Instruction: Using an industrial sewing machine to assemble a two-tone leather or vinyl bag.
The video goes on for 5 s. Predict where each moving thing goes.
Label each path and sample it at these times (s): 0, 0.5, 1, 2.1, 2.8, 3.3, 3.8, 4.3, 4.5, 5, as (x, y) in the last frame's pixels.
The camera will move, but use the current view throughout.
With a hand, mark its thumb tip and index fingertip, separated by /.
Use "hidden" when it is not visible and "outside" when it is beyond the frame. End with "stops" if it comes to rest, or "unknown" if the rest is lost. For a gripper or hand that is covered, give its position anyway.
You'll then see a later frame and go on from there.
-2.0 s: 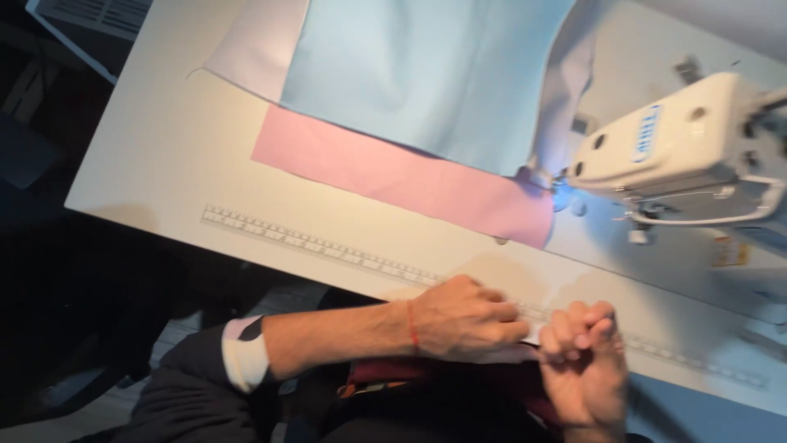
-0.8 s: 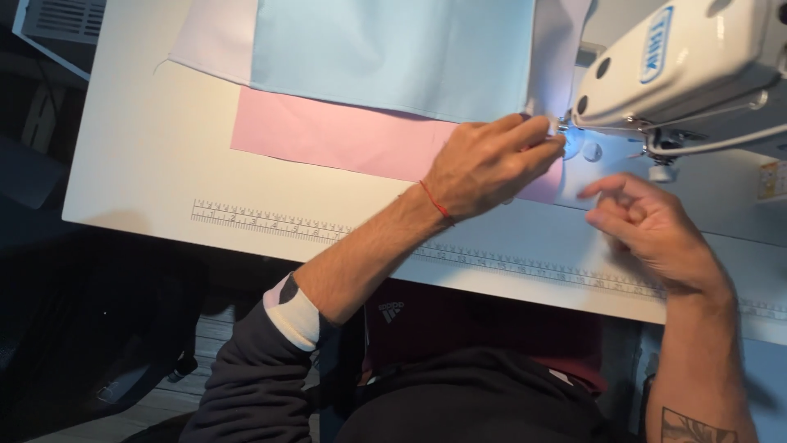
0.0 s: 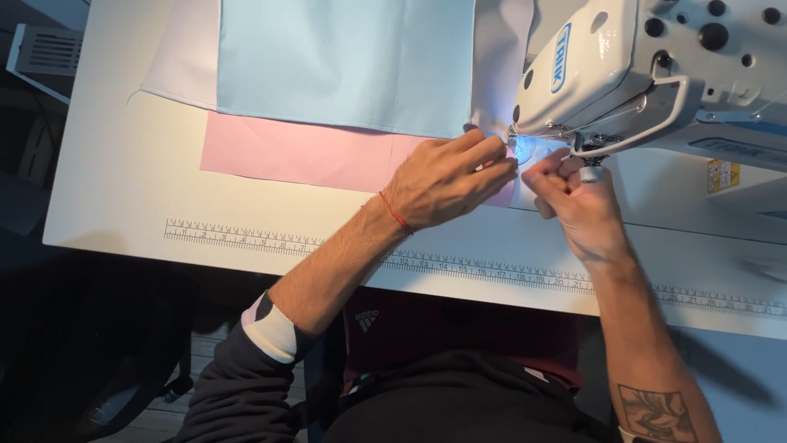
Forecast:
gold-handled scissors: (775, 268) (775, 268) (775, 268) (775, 268) (775, 268) (775, 268) (775, 268) (775, 268) outside (744, 320)
white sewing thread: (521, 165) (524, 139) (533, 145) (487, 202) (492, 211) (555, 183) (582, 204) stops
left hand: (505, 174)/(501, 162) (510, 145)/(512, 141) (513, 154)/(520, 144) (467, 228)/(456, 226) (464, 243)/(434, 241) (537, 222)/(552, 171) (576, 215)/(582, 203) (581, 216)/(582, 205) (574, 217)/(578, 205) (573, 216)/(575, 204)
right hand: (526, 178)/(530, 182) (534, 137)/(536, 147) (511, 161)/(518, 161) (509, 243)/(518, 201) (511, 217)/(503, 204) (568, 203)/(556, 200) (604, 208)/(593, 200) outside outside (725, 350)/(742, 326)

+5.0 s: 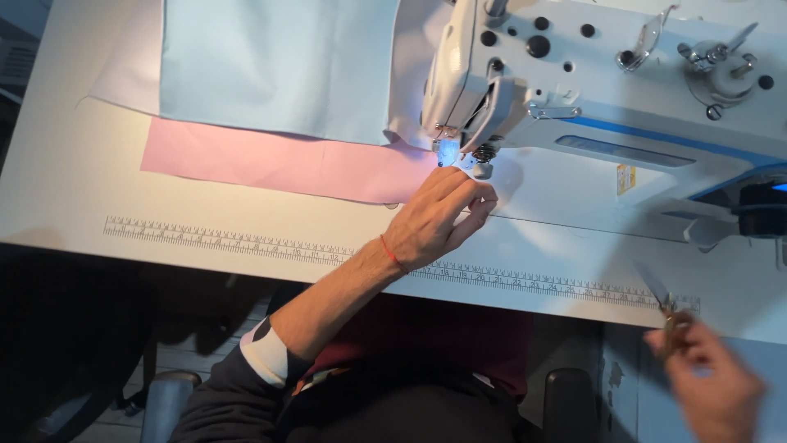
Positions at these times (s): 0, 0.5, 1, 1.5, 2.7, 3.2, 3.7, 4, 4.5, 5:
gold-handled scissors: (669, 313) (508, 270) (494, 256) (550, 261) (560, 225) stops
white sewing thread: (494, 201) (495, 202) (492, 201) (487, 200) (412, 294) (410, 276) (408, 259) (415, 246) (418, 208) (438, 158)
left hand: (486, 210)/(484, 199) (484, 211)/(485, 201) (483, 213)/(482, 200) (476, 209)/(476, 201) (406, 290)/(400, 282) unknown
right hand: (655, 343)/(669, 319) (541, 312)/(491, 311) (503, 303)/(485, 306) (537, 307)/(522, 298) (399, 278)/(401, 251) unknown

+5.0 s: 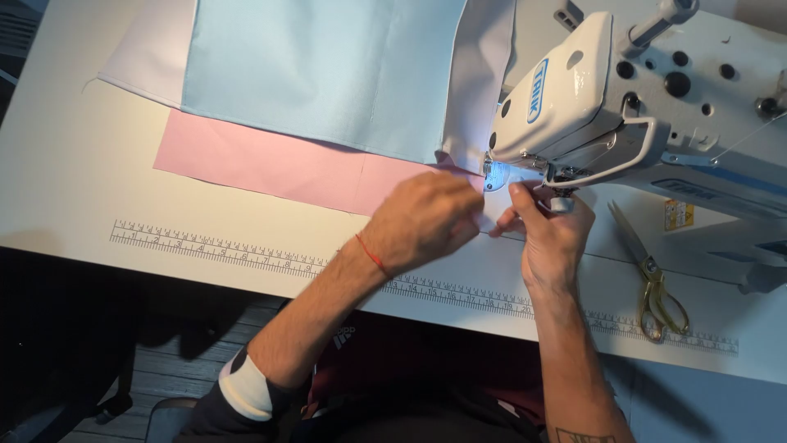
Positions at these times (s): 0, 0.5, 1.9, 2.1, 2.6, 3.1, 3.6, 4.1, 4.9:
white sewing thread: (512, 182) (507, 179) (498, 170) (497, 168) (500, 165) (498, 162) (497, 158) (497, 157) (498, 171)
left hand: (479, 222)/(469, 215) (487, 177)/(466, 179) (472, 186)/(461, 184) (474, 192)/(460, 186) (482, 163)/(481, 146) (482, 162)/(482, 153) (483, 161)/(483, 152) (487, 158)/(485, 152) (469, 176)/(459, 169)
right hand: (516, 188)/(520, 185) (511, 186)/(517, 180) (505, 175)/(511, 172) (503, 173)/(507, 171) (504, 171)/(504, 173) (502, 171)/(508, 167) (503, 165)/(505, 161) (502, 165)/(504, 157) (518, 196)/(531, 176)

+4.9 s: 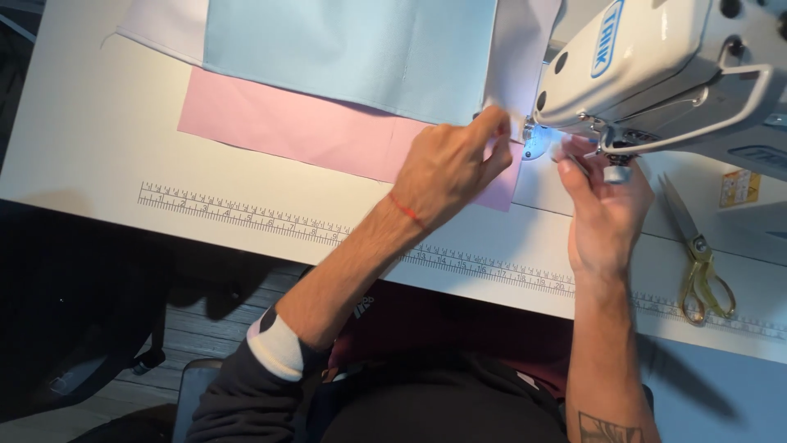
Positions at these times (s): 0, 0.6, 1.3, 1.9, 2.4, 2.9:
white sewing thread: (541, 139) (536, 303) (523, 322) (558, 198) (545, 176) (541, 179)
left hand: (508, 143)/(497, 135) (524, 309)/(512, 280) (517, 346)/(546, 317) (535, 204)/(528, 195) (517, 139)/(502, 137) (514, 147)/(502, 139)
right hand: (561, 168)/(578, 145) (526, 289)/(534, 273) (515, 329)/(533, 322) (558, 211)/(564, 203) (566, 219)/(572, 206) (567, 229)/(574, 220)

